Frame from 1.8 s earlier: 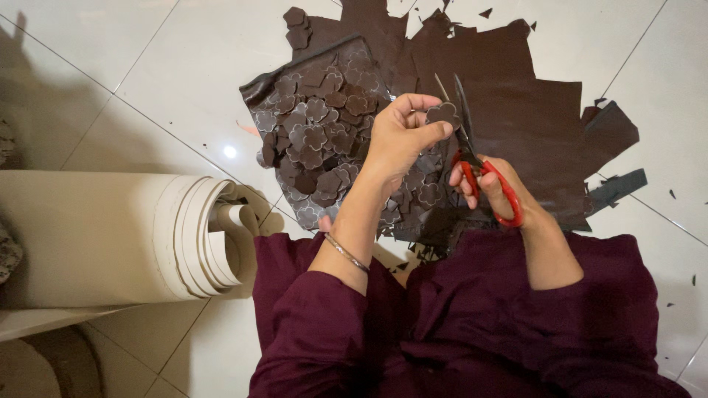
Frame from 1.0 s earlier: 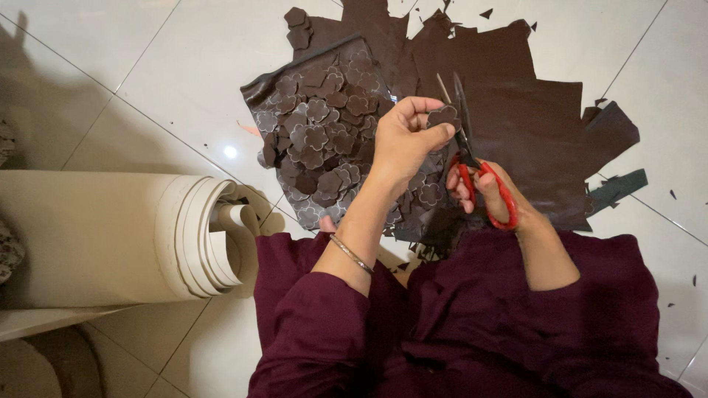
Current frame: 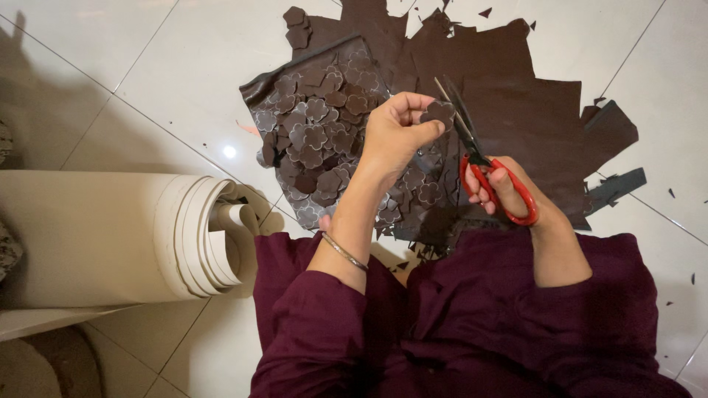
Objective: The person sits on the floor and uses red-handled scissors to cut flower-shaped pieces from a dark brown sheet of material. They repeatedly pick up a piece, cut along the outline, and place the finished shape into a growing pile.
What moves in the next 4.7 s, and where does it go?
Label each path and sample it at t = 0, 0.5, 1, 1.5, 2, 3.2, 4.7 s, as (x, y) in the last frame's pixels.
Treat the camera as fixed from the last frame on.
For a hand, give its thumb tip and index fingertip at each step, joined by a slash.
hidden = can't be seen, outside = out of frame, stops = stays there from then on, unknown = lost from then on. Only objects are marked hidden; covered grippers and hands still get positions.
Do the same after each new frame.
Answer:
red-handled scissors: (476, 155) (495, 133) (520, 121) (512, 124) (512, 123) (548, 123) (510, 125)
brown flower-shaped piece: (439, 114) (443, 118) (467, 139) (462, 145) hidden hidden hidden
left hand: (440, 126)/(438, 106) (439, 119)/(440, 111) (455, 147)/(453, 152) (454, 140)/(455, 142) (389, 151)/(384, 129) (434, 99)/(409, 49) (421, 175)/(420, 164)
right hand: (504, 171)/(480, 192) (483, 151)/(469, 164) (483, 150)/(484, 151) (479, 151)/(477, 154) (482, 147)/(475, 150) (520, 130)/(516, 148) (487, 141)/(484, 152)

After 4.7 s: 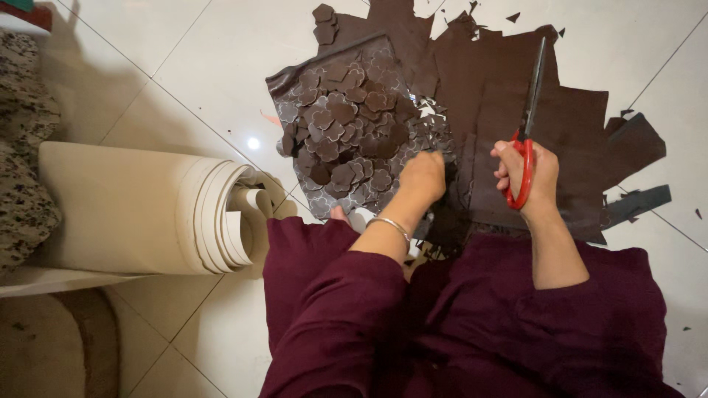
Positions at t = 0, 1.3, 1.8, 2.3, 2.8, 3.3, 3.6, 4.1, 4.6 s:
red-handled scissors: (525, 129) (525, 131) (522, 132) (510, 137) (486, 160) (494, 159) (502, 154) (493, 161) (487, 160)
brown flower-shaped piece: hidden hidden (431, 129) (431, 129) (431, 129) (431, 129) (430, 128) (421, 96) (393, 110)
left hand: (434, 175)/(434, 164) (353, 127)/(357, 123) (383, 151)/(382, 142) (392, 147)/(391, 134) (418, 172)/(430, 135) (427, 161)/(435, 145) (427, 157)/(430, 130) (416, 106)/(398, 81) (395, 118)/(387, 93)
right hand: (501, 144)/(497, 155) (501, 144)/(498, 155) (498, 146)/(498, 155) (487, 155)/(490, 168) (471, 171)/(491, 189) (478, 172)/(494, 200) (489, 165)/(499, 193) (480, 176)/(495, 201) (473, 173)/(489, 198)

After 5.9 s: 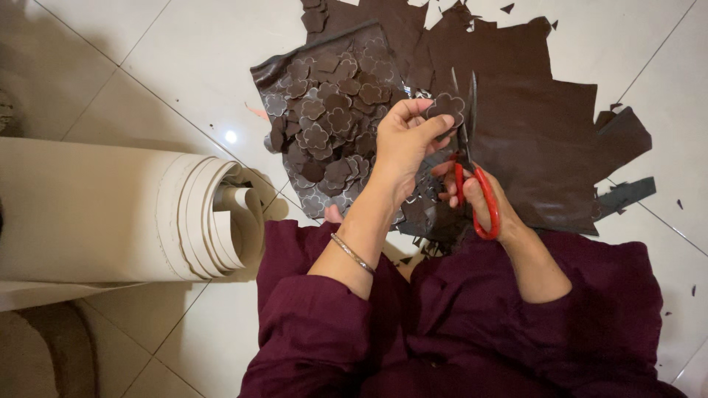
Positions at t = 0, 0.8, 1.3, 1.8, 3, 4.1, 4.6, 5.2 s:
red-handled scissors: (466, 157) (469, 155) (470, 155) (470, 155) (471, 153) (475, 154) (477, 153) (486, 146)
left hand: (448, 118)/(435, 106) (453, 119)/(439, 105) (455, 120)/(441, 111) (455, 121)/(442, 110) (454, 119)/(450, 106) (456, 121)/(457, 110) (452, 119)/(454, 106) (440, 113)/(437, 92)
right hand: (472, 177)/(437, 170) (489, 184)/(444, 183) (490, 185)/(456, 190) (493, 183)/(464, 198) (496, 187)/(443, 175) (506, 184)/(463, 189) (507, 181)/(470, 189) (502, 176)/(456, 167)

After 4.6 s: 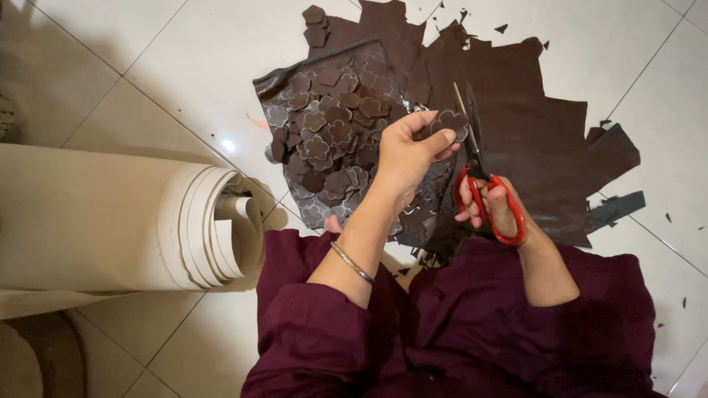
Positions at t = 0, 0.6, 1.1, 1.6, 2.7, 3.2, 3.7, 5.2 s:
brown flower-shaped piece: (450, 126) (442, 123) (457, 134) (456, 132) (452, 121) (454, 123) (445, 123) (439, 117)
left hand: (452, 133)/(454, 120) (441, 127)/(437, 107) (456, 137)/(457, 121) (454, 135)/(456, 121) (446, 126)/(440, 102) (449, 129)/(441, 107) (461, 128)/(451, 110) (447, 125)/(440, 102)
right hand: (506, 193)/(469, 201) (501, 189)/(454, 179) (500, 197)/(447, 185) (505, 196)/(463, 195) (504, 192)/(467, 201) (506, 196)/(467, 201) (495, 199)/(458, 202) (510, 197)/(487, 206)

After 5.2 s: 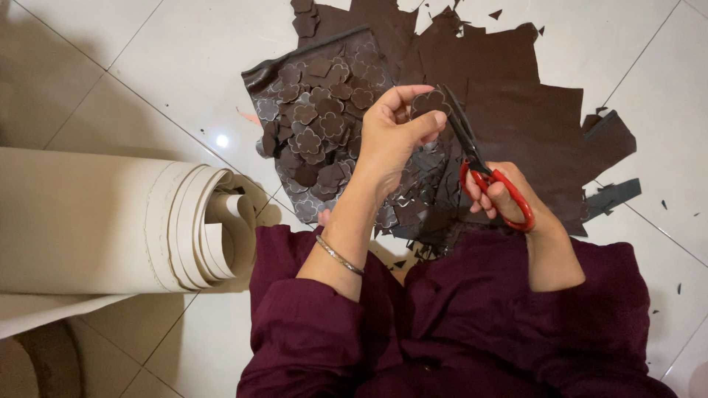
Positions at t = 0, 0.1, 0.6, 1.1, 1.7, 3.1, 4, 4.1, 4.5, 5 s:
red-handled scissors: (476, 161) (475, 161) (473, 159) (473, 158) (466, 164) (469, 163) (465, 164) (465, 163) (508, 137) (514, 135)
brown flower-shaped piece: (430, 107) (431, 106) (440, 110) (439, 106) (433, 109) (435, 119) (434, 120) (433, 118) (458, 142) (465, 150)
left hand: (439, 116)/(431, 92) (442, 117)/(433, 91) (448, 125)/(439, 91) (444, 123)/(437, 93) (443, 118)/(433, 89) (450, 124)/(437, 97) (449, 124)/(435, 96) (447, 124)/(433, 98) (458, 140)/(463, 136) (463, 147)/(466, 144)
right hand: (504, 189)/(481, 198) (504, 190)/(479, 196) (502, 190)/(468, 194) (497, 189)/(466, 191) (489, 189)/(455, 194) (494, 182)/(458, 200) (492, 178)/(464, 204) (490, 179)/(455, 198) (474, 162)/(469, 157) (475, 156)/(471, 159)

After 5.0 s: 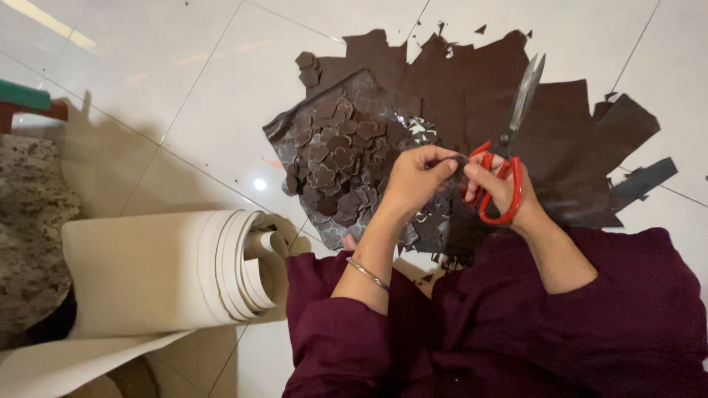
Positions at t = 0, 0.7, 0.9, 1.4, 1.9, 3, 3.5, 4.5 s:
red-handled scissors: (503, 142) (526, 134) (526, 132) (532, 129) (470, 190) (460, 182) stops
brown flower-shaped piece: hidden hidden hidden (450, 158) (463, 138) stops
left hand: (456, 161)/(460, 157) (433, 207)/(429, 166) (440, 200)/(439, 175) (446, 174)/(445, 153) (372, 176)/(348, 139) (323, 82)/(316, 66) (321, 63)/(311, 50) (379, 157)/(359, 144)
right hand: (470, 167)/(469, 170) (489, 145)/(487, 154) (492, 148)/(488, 154) (496, 146)/(494, 150) (451, 199)/(484, 177) (463, 199)/(479, 182) (463, 197)/(479, 184) (467, 193)/(485, 182)

